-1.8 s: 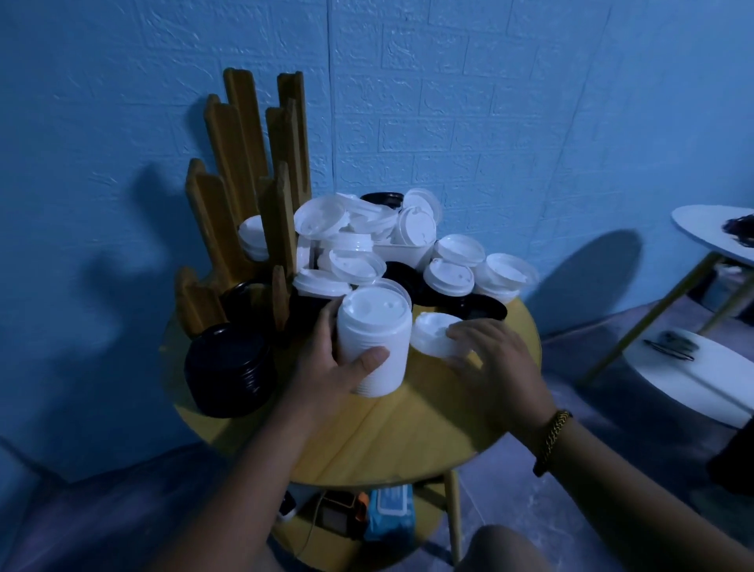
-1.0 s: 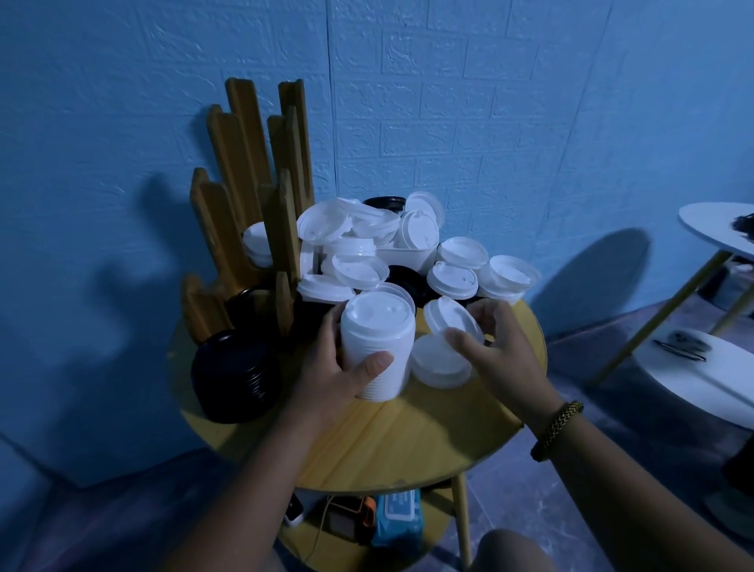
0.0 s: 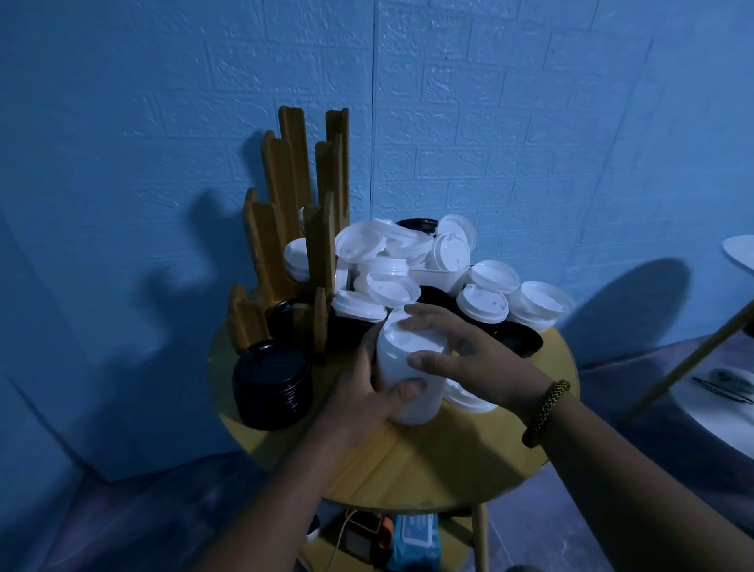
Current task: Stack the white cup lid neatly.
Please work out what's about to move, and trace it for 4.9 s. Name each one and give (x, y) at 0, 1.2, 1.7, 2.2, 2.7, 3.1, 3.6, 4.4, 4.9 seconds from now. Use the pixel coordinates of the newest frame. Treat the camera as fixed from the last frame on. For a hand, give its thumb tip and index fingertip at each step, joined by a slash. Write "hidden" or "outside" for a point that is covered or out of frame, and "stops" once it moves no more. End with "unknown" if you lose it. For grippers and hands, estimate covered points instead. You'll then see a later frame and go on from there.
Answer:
white cup lid: (469, 396) (413, 328) stops
white cup lid: (391, 289) (391, 289) (391, 289) (391, 289) (390, 291) (443, 278) (438, 312) (476, 413) (499, 353)
left hand: (427, 381)/(393, 316) (422, 380)/(391, 322) (420, 381)/(375, 309) (428, 382)/(386, 310) stops
right hand: (410, 358)/(397, 325) (397, 343)/(414, 299) (386, 352)/(412, 303) (460, 307)/(448, 304) (413, 305)/(409, 302) (465, 274)/(466, 278) (452, 284)/(440, 290) (447, 411)/(491, 394) (480, 361)/(502, 318)

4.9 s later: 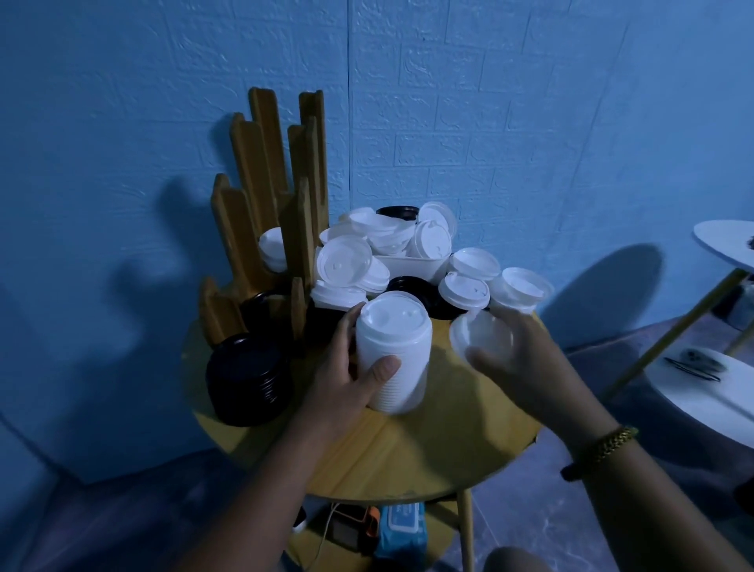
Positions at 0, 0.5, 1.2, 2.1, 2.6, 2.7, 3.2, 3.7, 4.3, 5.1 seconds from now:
white cup lid: (481, 340) (393, 311) (390, 320) (391, 316) (391, 316) (391, 316) (391, 316) (391, 316) hidden hidden
white cup lid: hidden hidden hidden (415, 298) (476, 368) (470, 386) (452, 392) (472, 338) (393, 314) (396, 317)
left hand: (398, 360)/(368, 302) (405, 374)/(366, 304) (404, 379)/(370, 317) (407, 379)/(364, 303) (405, 377)/(363, 302) (405, 379)/(363, 301) (405, 383)/(361, 302) (407, 380)/(364, 303) (406, 378)/(368, 307) (407, 385)/(381, 317)
right hand: (461, 348)/(484, 305) (377, 337)/(372, 291) (368, 351)/(368, 297) (425, 326)/(422, 325) (486, 325)/(473, 333) (479, 344)/(470, 356) (435, 383)/(462, 363) (452, 347)/(474, 316) (386, 340)/(379, 298) (375, 336)/(374, 300)

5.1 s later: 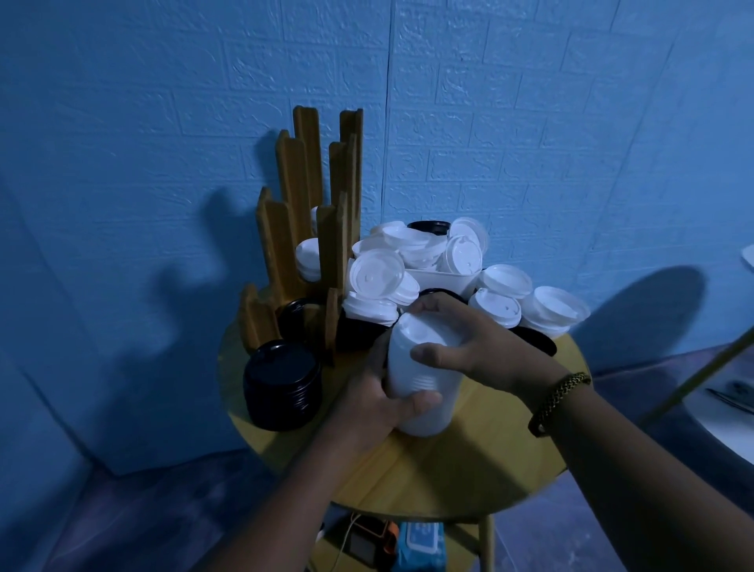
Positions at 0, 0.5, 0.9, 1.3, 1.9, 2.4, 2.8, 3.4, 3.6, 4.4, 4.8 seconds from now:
white cup lid: (428, 333) (424, 332) (417, 332) (409, 330) (409, 330) (409, 330) (409, 330) (409, 330) (409, 330) hidden hidden
white cup lid: (376, 272) (376, 272) (376, 272) (376, 272) (426, 258) (481, 320) (498, 392) (475, 409) (488, 404) (413, 322) (412, 329)
left hand: (439, 401)/(413, 331) (435, 396)/(409, 333) (440, 402)/(401, 334) (428, 401)/(387, 331) (428, 403)/(393, 334) (430, 403)/(395, 338) (429, 406)/(397, 338) (428, 407)/(397, 340) (429, 408)/(398, 340) (426, 403)/(393, 343) (427, 405)/(377, 324)
right hand: (409, 350)/(408, 314) (401, 350)/(410, 310) (394, 349)/(410, 304) (430, 255)/(409, 270) (450, 254)/(445, 273) (493, 312)/(492, 308) (522, 382)/(518, 369) (448, 411)/(492, 392) (471, 416)/(503, 362) (411, 349)/(399, 298) (408, 354)/(398, 306)

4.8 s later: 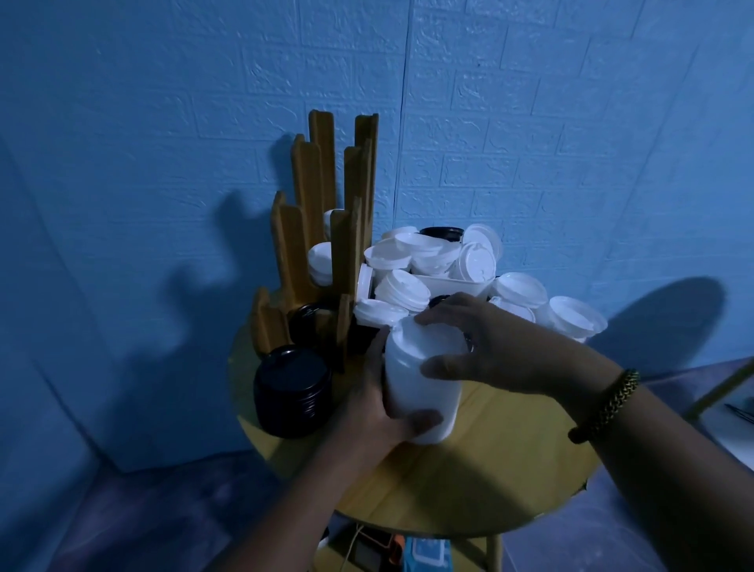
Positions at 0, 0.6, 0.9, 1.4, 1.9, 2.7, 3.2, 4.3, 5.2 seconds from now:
white cup lid: (379, 313) (379, 313) (383, 312) (446, 294) (427, 326) (425, 329) (422, 329) (414, 325) hidden
white cup lid: (404, 289) (404, 289) (404, 289) (404, 289) (404, 289) (404, 289) (404, 289) (425, 275) (416, 315)
left hand: (440, 417)/(389, 332) (441, 412)/(399, 335) (439, 411)/(401, 333) (435, 410)/(402, 336) (434, 409)/(399, 341) (437, 410)/(398, 340) (437, 410)/(399, 337) (427, 405)/(382, 333) (442, 404)/(390, 333)
right hand: (423, 365)/(412, 315) (414, 319)/(402, 312) (410, 321)/(404, 310) (483, 308)/(478, 303) (418, 344)/(437, 322) (410, 348)/(413, 322) (418, 347)/(415, 303) (436, 281)/(440, 294) (389, 321)/(408, 295)

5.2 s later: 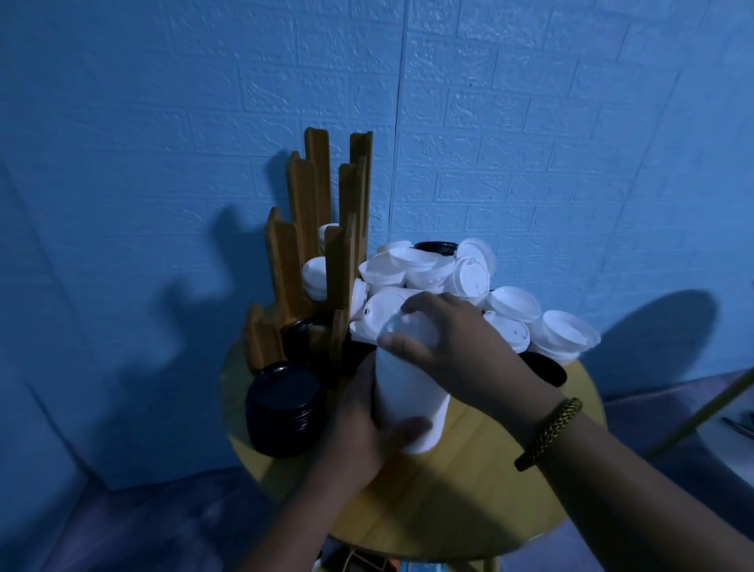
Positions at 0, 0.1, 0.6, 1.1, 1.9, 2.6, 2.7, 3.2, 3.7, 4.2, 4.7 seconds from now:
white cup lid: (386, 308) (386, 308) (386, 308) (386, 308) (398, 301) (421, 333) stops
right hand: (381, 338)/(400, 311) (371, 349)/(393, 316) (395, 371)/(395, 318) (444, 299)/(440, 293) (421, 295)/(431, 307) (447, 323)/(434, 322) (449, 322)/(430, 302) (405, 368)/(398, 326) (407, 367)/(413, 313) (415, 360)/(430, 305) (442, 337)/(434, 337)

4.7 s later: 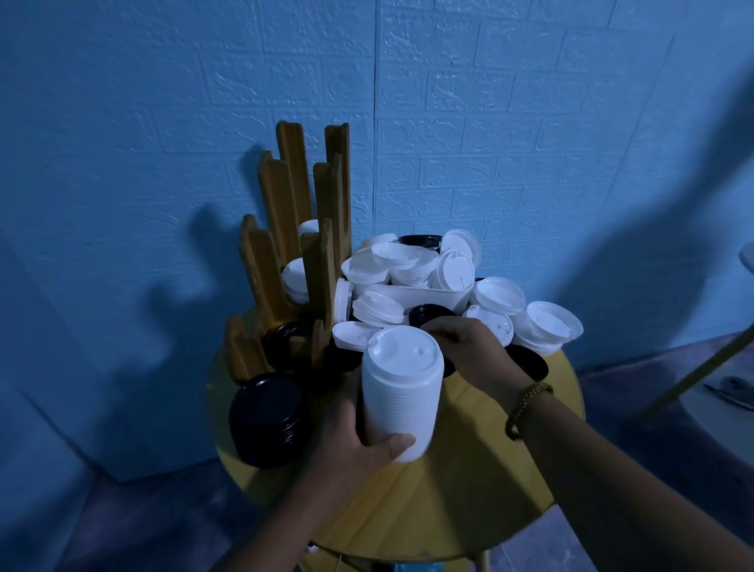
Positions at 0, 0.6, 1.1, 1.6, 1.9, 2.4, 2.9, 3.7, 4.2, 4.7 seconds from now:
tall stack of white cup lids: (402, 393) (402, 393) (402, 393) (402, 393) (402, 393) (402, 393) (402, 393) (402, 434) (390, 442) (382, 408)
white cup lid: (490, 324) (490, 324) (484, 323) (480, 327) (475, 327) (396, 348) (384, 356) (411, 408) (400, 436) (384, 391)
left hand: (413, 435)/(372, 368) (403, 428)/(362, 367) (404, 430)/(368, 368) (404, 430)/(365, 363) (402, 432)/(364, 365) (407, 428)/(370, 361) (409, 436)/(369, 373) (419, 502)/(380, 426) (408, 517)/(360, 426) (386, 477)/(350, 417)
right hand: (425, 339)/(416, 339) (394, 342)/(392, 346) (480, 337)/(479, 330) (472, 343)/(484, 328) (463, 343)/(480, 315) (397, 377)/(386, 324) (376, 389)/(377, 331) (382, 432)/(423, 345) (371, 435)/(415, 354) (370, 436)/(428, 345)

